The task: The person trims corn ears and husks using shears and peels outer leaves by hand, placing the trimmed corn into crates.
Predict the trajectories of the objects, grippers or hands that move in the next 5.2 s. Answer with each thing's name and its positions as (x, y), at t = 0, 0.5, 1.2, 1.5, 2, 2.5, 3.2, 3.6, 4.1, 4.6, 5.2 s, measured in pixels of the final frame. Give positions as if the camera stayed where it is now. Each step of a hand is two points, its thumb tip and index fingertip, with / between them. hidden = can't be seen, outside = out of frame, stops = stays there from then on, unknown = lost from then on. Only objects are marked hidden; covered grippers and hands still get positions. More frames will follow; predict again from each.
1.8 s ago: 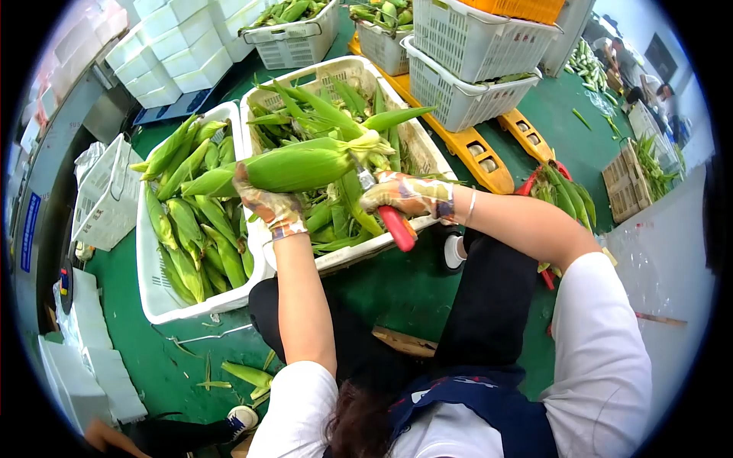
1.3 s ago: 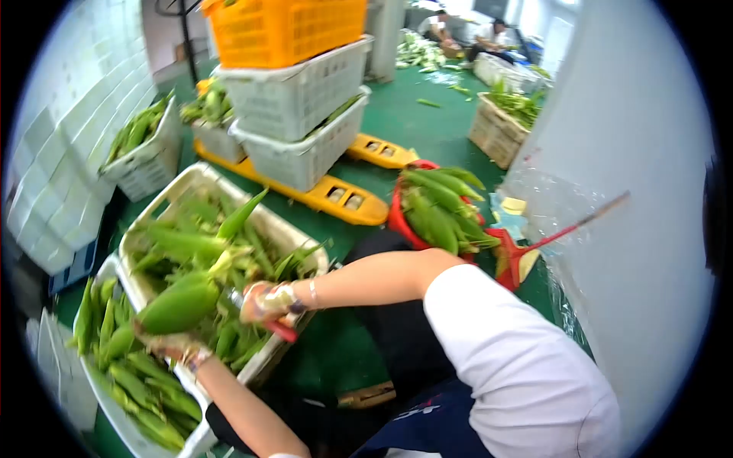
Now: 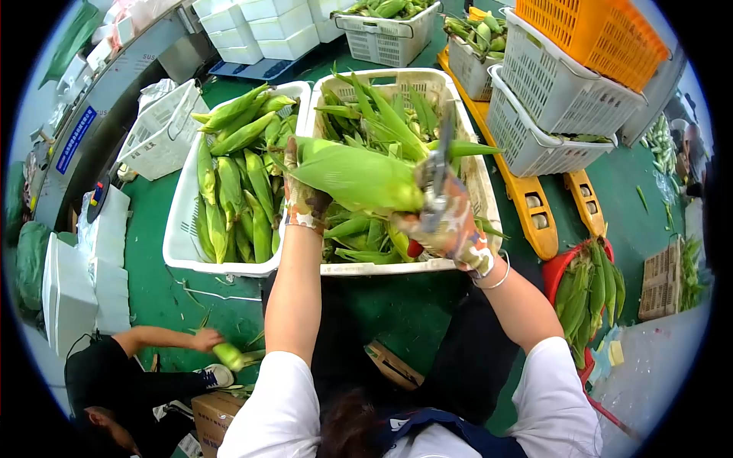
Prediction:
red-handled pruning shears: (433, 197) (406, 182) (367, 215) (397, 220) (422, 216) (448, 230) (415, 297) (429, 254) (428, 251) (417, 228) (422, 235)
green ear of corn: (349, 177) (295, 180) (340, 204) (362, 204) (396, 273) (405, 273) (322, 279) (185, 357) (277, 364) (277, 364) hidden
left hand: (294, 143)/(319, 137) (213, 161)/(235, 147) (292, 144)/(293, 142) (348, 183)/(349, 158) (405, 257)/(396, 219) (389, 231)/(380, 223) (234, 308)/(237, 285) (150, 355)/(148, 353) (215, 345)/(208, 346) (221, 225)/(211, 226) (223, 226)/(223, 228)
right hand: (391, 217)/(420, 157) (367, 200)/(397, 158) (344, 242)/(359, 204) (370, 248)/(388, 206) (406, 244)/(412, 210) (427, 249)/(435, 233) (366, 289)/(377, 241) (420, 250)/(411, 244) (415, 252)/(421, 241) (401, 247)/(410, 218) (401, 253)/(417, 232)

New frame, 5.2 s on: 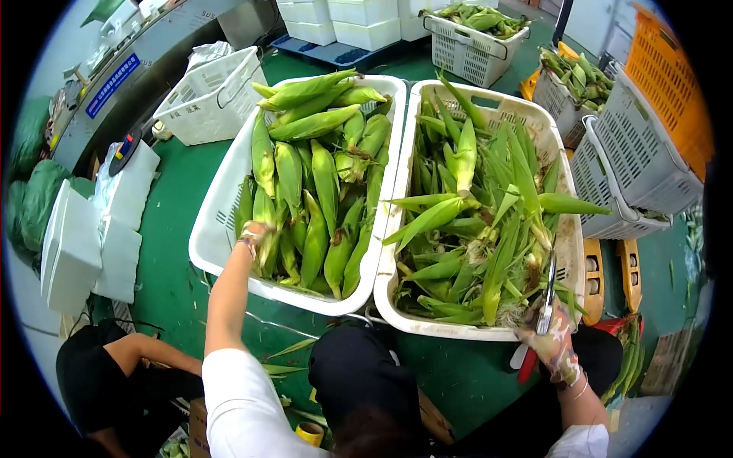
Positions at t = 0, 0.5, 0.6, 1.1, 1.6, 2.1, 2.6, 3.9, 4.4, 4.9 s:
red-handled pruning shears: (543, 318) (586, 247) (599, 267) (641, 265) (599, 290) (556, 278) (600, 310) (574, 248) (542, 339) (552, 295)
green ear of corn: (265, 227) (522, 275) (555, 277) (568, 310) (549, 352) (538, 352) (536, 332) (483, 337) (468, 337) (450, 323)
left hand: (270, 228)/(269, 229) (458, 334)/(469, 276) (513, 341)/(513, 271) (564, 332)/(564, 279) (547, 312)/(554, 288) (523, 283)/(523, 273) (490, 266)/(487, 254) (498, 292)/(506, 289) (509, 308)/(497, 278) (473, 254)/(456, 240)
right hand: (516, 333)/(537, 312) (574, 245)/(557, 233) (583, 266)/(571, 255) (623, 278)/(625, 254) (581, 317)/(584, 293) (550, 308)/(571, 264) (578, 321)/(579, 305) (559, 259)/(563, 250) (531, 359)/(544, 324) (540, 317)/(533, 307)

